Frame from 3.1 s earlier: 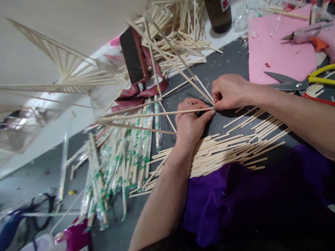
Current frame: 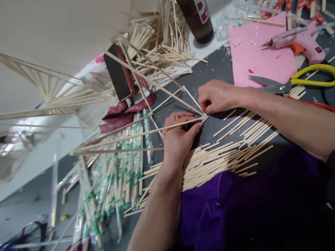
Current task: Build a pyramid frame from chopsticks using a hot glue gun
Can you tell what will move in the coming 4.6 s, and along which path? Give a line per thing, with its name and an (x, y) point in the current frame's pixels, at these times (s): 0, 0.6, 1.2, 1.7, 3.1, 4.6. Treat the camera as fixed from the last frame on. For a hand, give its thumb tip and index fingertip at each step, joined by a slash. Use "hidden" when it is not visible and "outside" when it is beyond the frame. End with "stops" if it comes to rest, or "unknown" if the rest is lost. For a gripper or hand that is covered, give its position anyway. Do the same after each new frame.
chopstick pyramid frame: (158, 108) (156, 107) (156, 107) (155, 108) (170, 107) (178, 101)
left hand: (200, 122)/(199, 122) (199, 122)/(198, 120) (200, 122)/(200, 120) (200, 121)/(201, 121) (205, 121)/(205, 121) (209, 117)/(209, 114)
right hand: (209, 108)/(204, 113) (206, 112)/(206, 114) (207, 109)/(205, 113) (209, 110)/(208, 114) (211, 111)/(213, 113) (207, 115)/(218, 108)

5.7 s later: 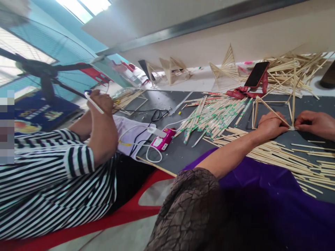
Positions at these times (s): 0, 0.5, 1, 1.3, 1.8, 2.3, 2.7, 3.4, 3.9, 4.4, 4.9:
chopstick pyramid frame: (275, 107) (271, 105) (268, 106) (269, 108) (268, 107) (268, 110) (268, 109) (269, 111) (270, 109) stops
left hand: (287, 129)/(287, 128) (284, 127)/(285, 127) (280, 129)/(281, 130) (282, 129)/(281, 132) (281, 129)/(281, 131) (284, 130)/(284, 131) (284, 129)/(284, 130) (271, 139)/(274, 134) (244, 130)/(243, 124) (252, 127)/(251, 128) (255, 127)/(253, 128)
right hand: (292, 127)/(297, 129) (292, 127)/(292, 126) (290, 129)/(289, 131) (291, 130)/(289, 132) (291, 130)/(290, 131) (293, 129)/(292, 132) (292, 128)/(290, 131) (294, 129)/(293, 131) (294, 128)/(294, 130) (291, 132)/(291, 127) (293, 131)/(292, 125)

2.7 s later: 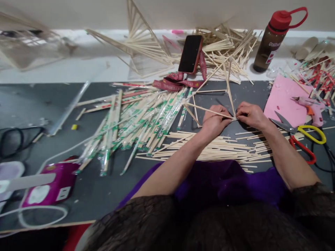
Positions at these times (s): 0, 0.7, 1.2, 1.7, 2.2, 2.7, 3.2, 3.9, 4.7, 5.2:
left hand: (230, 120)/(230, 120) (220, 133)/(222, 126) (190, 132)/(187, 125) (199, 126)/(199, 126) (202, 125)/(201, 126) (190, 102)/(195, 98) (196, 99)/(200, 93) (200, 99)/(202, 95) (199, 100)/(201, 95) (217, 68)/(221, 57)
right hand: (237, 117)/(236, 120) (238, 118)/(237, 120) (238, 118)/(238, 119) (235, 122)/(235, 117) (237, 121)/(236, 115) (241, 119)/(236, 116) (240, 119)/(235, 116) (242, 110)/(237, 108) (232, 106)/(231, 105) (235, 106)/(232, 108)

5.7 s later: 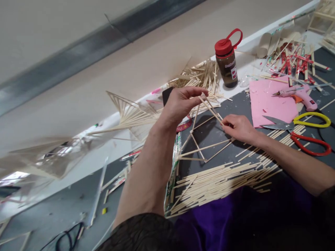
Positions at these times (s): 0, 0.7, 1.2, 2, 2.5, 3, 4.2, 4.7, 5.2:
left hand: (207, 98)/(208, 96) (204, 99)/(206, 96) (201, 101)/(204, 97) (200, 100)/(202, 97) (202, 100)/(202, 92) (202, 99)/(203, 93) (206, 105)/(206, 94) unknown
right hand: (224, 126)/(223, 130) (224, 126)/(223, 130) (223, 127)/(222, 130) (223, 127)/(223, 131) (223, 127)/(223, 130) (224, 128)/(222, 131) (223, 128)/(223, 131) (256, 117)/(253, 120) (298, 104)/(306, 104)

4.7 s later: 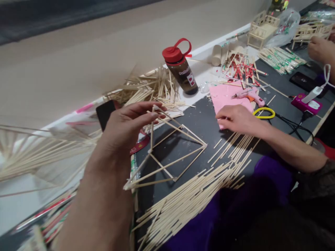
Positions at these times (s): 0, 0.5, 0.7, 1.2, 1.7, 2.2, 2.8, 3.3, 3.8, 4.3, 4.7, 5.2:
pink hot glue gun: (250, 94) (251, 94) (253, 86) (238, 77) (228, 80) (218, 96) (199, 103) stops
right hand: (220, 121)/(218, 124) (254, 104)/(259, 103) (255, 97)/(260, 95) (251, 89)/(246, 89) (242, 100)/(235, 94) (220, 112)/(225, 109) (196, 120)/(197, 117) (195, 119)/(197, 117) (191, 119)/(196, 121) (194, 120)/(204, 127) (192, 120)/(203, 126) (192, 120)/(201, 125)

